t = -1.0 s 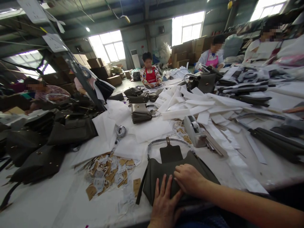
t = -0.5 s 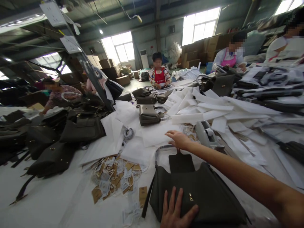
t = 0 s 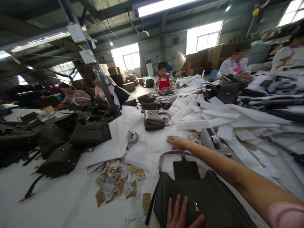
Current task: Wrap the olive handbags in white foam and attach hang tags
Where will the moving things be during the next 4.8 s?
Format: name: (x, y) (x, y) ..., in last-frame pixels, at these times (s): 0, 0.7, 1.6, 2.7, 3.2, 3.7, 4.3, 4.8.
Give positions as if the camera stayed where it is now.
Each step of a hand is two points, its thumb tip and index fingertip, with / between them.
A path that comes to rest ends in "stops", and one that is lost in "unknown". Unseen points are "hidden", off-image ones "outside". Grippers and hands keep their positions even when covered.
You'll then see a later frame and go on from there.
white foam sheet: (162, 141) hidden (198, 202) (206, 196) (197, 202) (195, 205) (197, 198) (198, 197)
left hand: (196, 221)/(203, 214) outside/(203, 217) outside/(196, 221) unknown

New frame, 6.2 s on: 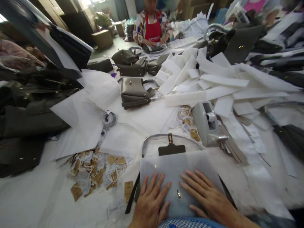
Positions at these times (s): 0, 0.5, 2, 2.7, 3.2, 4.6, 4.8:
olive handbag: (178, 187) (178, 187) (175, 181) (180, 188) (179, 192) (179, 189) (178, 188)
white foam sheet: (177, 182) (172, 170) (175, 174) (185, 193) (185, 199) (183, 207) (183, 207)
left hand: (169, 201)/(171, 184) (169, 176)/(164, 160) (169, 171)/(171, 166) (180, 213)/(181, 185) (180, 214)/(180, 188) (175, 216)/(182, 207) (176, 217)/(182, 207)
right hand: (190, 204)/(180, 184) (185, 174)/(178, 160) (179, 170)/(184, 164) (181, 167)/(181, 158) (180, 169)/(171, 160) (191, 191)/(174, 188) (190, 191)/(174, 189)

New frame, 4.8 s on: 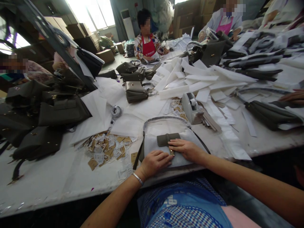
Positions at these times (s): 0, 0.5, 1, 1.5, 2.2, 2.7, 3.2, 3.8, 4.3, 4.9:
white foam strip: (174, 92) (174, 92) (174, 92) (174, 92) (169, 148) (172, 150) (170, 151) (170, 150) (169, 149) (175, 147)
white foam tube: hidden hidden hidden hidden hidden hidden hidden (249, 193) (287, 207) (197, 168)
left hand: (169, 163)/(173, 157) (170, 162)/(173, 156) (170, 161)/(175, 156) (172, 159)/(173, 154) (168, 162)/(172, 157) (172, 165)/(176, 157) (175, 162)/(180, 151) (175, 162)/(182, 152) (170, 162)/(181, 152) (175, 166)/(181, 148)
right hand: (179, 149)/(168, 149) (172, 151)/(170, 152) (172, 149)/(171, 149) (176, 93)/(174, 85) (182, 156)/(168, 152) (179, 162)/(170, 153) (246, 166)/(236, 162) (248, 193)/(249, 190) outside (193, 172)/(185, 166)

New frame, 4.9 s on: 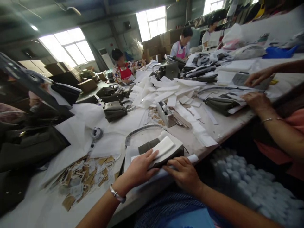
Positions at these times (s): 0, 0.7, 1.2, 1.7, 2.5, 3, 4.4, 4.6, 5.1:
white foam strip: (154, 152) (151, 153) (153, 154) (149, 157) (141, 154) (141, 154) (136, 154) (140, 154) (146, 160)
white foam tube: (177, 166) (167, 165) (169, 162) (170, 161) (161, 155) stops
left hand: (156, 170)/(158, 151) (150, 167)/(159, 154) (157, 164)/(165, 152) (152, 166)/(160, 154) (147, 164)/(152, 152) (147, 164)/(150, 151) (148, 162)/(151, 151) (152, 162)/(155, 153) (160, 166)/(162, 158)
right hand: (170, 170)/(163, 166) (175, 157)/(166, 153) (181, 158)/(174, 151) (177, 155)/(175, 155) (195, 131)/(191, 127) (198, 129)/(195, 129) unknown

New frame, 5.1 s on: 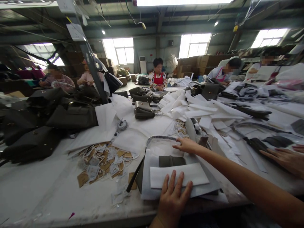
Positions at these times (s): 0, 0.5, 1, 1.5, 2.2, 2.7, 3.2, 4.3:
white foam strip: (179, 176) (175, 172) (170, 162) (171, 163) (171, 162) (169, 164) (171, 163) (171, 162)
left hand: (187, 191)/(193, 183) (183, 187)/(189, 177) (174, 173)/(182, 165) (186, 183)/(186, 165) (188, 177)/(191, 167) (187, 177)/(191, 168) stops
right hand: (174, 146)/(176, 143) (182, 145)/(178, 136) (198, 168)/(191, 155) (199, 177)/(190, 173) (197, 174)/(188, 168) (175, 154)/(178, 155) (217, 198)/(208, 178) (223, 212)/(210, 210)

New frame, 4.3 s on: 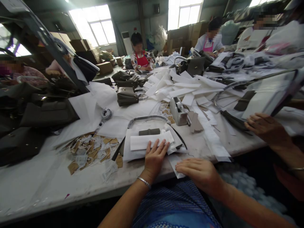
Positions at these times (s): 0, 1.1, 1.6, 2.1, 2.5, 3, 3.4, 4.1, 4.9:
small translucent wrapping piece: (178, 167) (168, 138) (166, 138) stops
piece of clear tape: hidden hidden hidden (179, 106) (186, 118) (189, 122) (182, 128) (165, 138) (161, 132)
right hand: (185, 171)/(175, 172) (162, 134)/(164, 134) (180, 103)/(181, 105) (179, 99)/(179, 103) (187, 118)/(188, 122) (191, 121)/(191, 124) (183, 132)/(183, 133) (165, 137)/(165, 135) (161, 132)/(159, 129)

